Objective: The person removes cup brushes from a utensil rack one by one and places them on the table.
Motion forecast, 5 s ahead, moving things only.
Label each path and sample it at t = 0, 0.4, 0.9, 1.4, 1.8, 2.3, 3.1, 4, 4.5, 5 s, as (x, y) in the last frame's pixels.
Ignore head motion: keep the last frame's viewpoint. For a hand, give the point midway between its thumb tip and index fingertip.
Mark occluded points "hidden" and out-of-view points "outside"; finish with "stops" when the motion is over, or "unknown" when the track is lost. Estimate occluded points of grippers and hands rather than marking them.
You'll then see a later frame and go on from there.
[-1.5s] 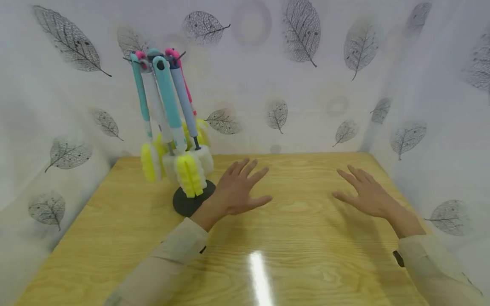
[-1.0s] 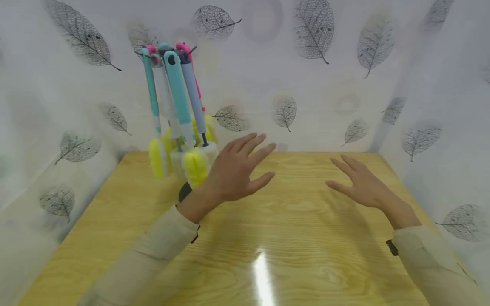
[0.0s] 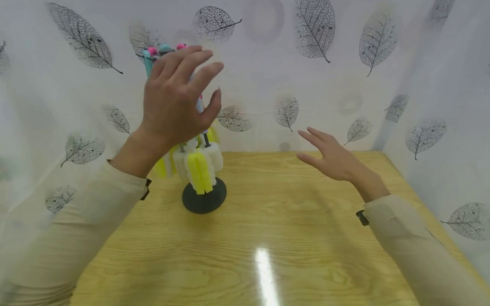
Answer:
blue-handled white sponge brush: (205, 134) (205, 134) (205, 134) (205, 134) (205, 134) (193, 118) (202, 114) (256, 135) (257, 170) (256, 185)
left hand: (218, 77) (189, 45) (181, 48) (179, 53) (173, 54) (168, 55) stops
right hand: (301, 145) (281, 134) (255, 122) (225, 119) (205, 118) (197, 124) (205, 122) (256, 136) (258, 166) (256, 181)

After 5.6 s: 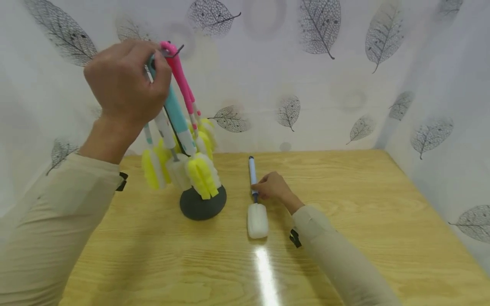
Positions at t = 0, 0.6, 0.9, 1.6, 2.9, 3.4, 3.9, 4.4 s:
left hand: (155, 50) (155, 51) (155, 51) (158, 49) (167, 53) stops
right hand: (254, 190) (254, 192) (255, 189) (254, 167) (190, 111) (190, 113) (188, 113) (186, 111)

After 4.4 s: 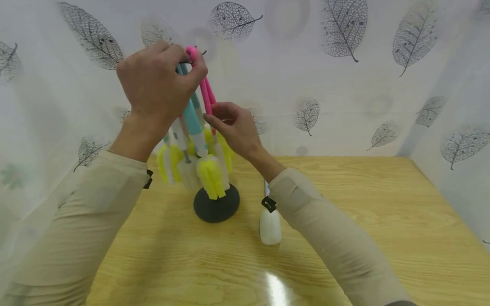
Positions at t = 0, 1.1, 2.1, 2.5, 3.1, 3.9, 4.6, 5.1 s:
pink-handled yellow sponge brush: (211, 120) (286, 122) (335, 148) (320, 186) (300, 201) (294, 202) (293, 203) (298, 212)
black utensil rack with hooks: (194, 145) (205, 145) (208, 145) (208, 144) (207, 144) (203, 142) stops
right hand: (206, 114) (269, 116) (320, 139) (309, 168) (292, 186) (288, 190) (290, 192) (277, 150)

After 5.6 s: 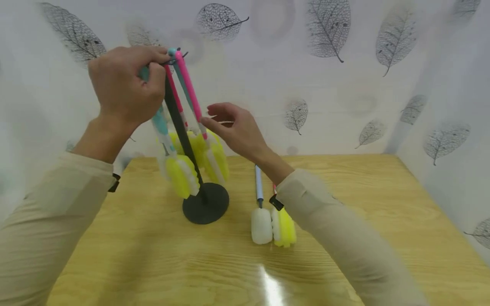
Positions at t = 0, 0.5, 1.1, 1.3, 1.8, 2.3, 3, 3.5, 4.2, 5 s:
pink-handled yellow sponge brush: (201, 124) (199, 126) (202, 121) (213, 118) (277, 127) (312, 162) (303, 195) (301, 200) (299, 201) (300, 238)
left hand: (158, 54) (162, 54) (167, 58) (172, 65) (170, 62) (171, 55) (166, 59) (166, 55) (166, 57) (162, 59)
right hand: (205, 116) (196, 121) (200, 116) (212, 112) (276, 121) (312, 150) (300, 183) (298, 189) (297, 191) (277, 153)

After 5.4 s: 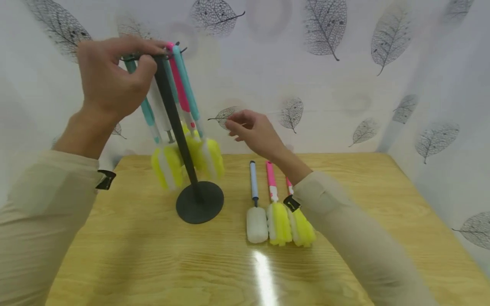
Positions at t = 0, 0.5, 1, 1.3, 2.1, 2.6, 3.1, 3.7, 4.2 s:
teal-handled yellow sponge brush: (198, 123) (194, 120) (193, 121) (195, 118) (268, 107) (324, 141) (326, 185) (317, 198) (315, 200)
left hand: (152, 48) (151, 48) (155, 61) (162, 57) (161, 53) stops
right hand: (226, 124) (194, 110) (190, 111) (192, 108) (266, 98) (322, 126) (323, 168) (313, 187) (312, 189)

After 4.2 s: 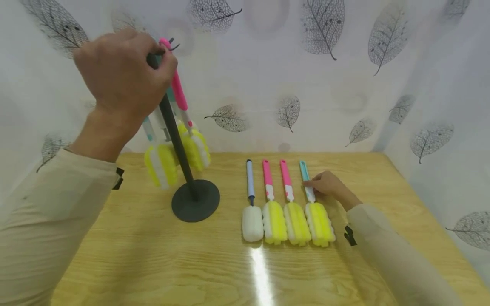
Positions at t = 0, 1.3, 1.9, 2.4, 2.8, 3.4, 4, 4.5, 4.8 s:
pink-handled yellow sponge brush: (187, 117) (187, 117) (186, 118) (199, 113) (258, 96) (355, 136) (344, 191) (337, 199) (335, 199)
right hand: (309, 188) (199, 113) (180, 108) (196, 103) (255, 88) (355, 125) (341, 176) (331, 187) (329, 187)

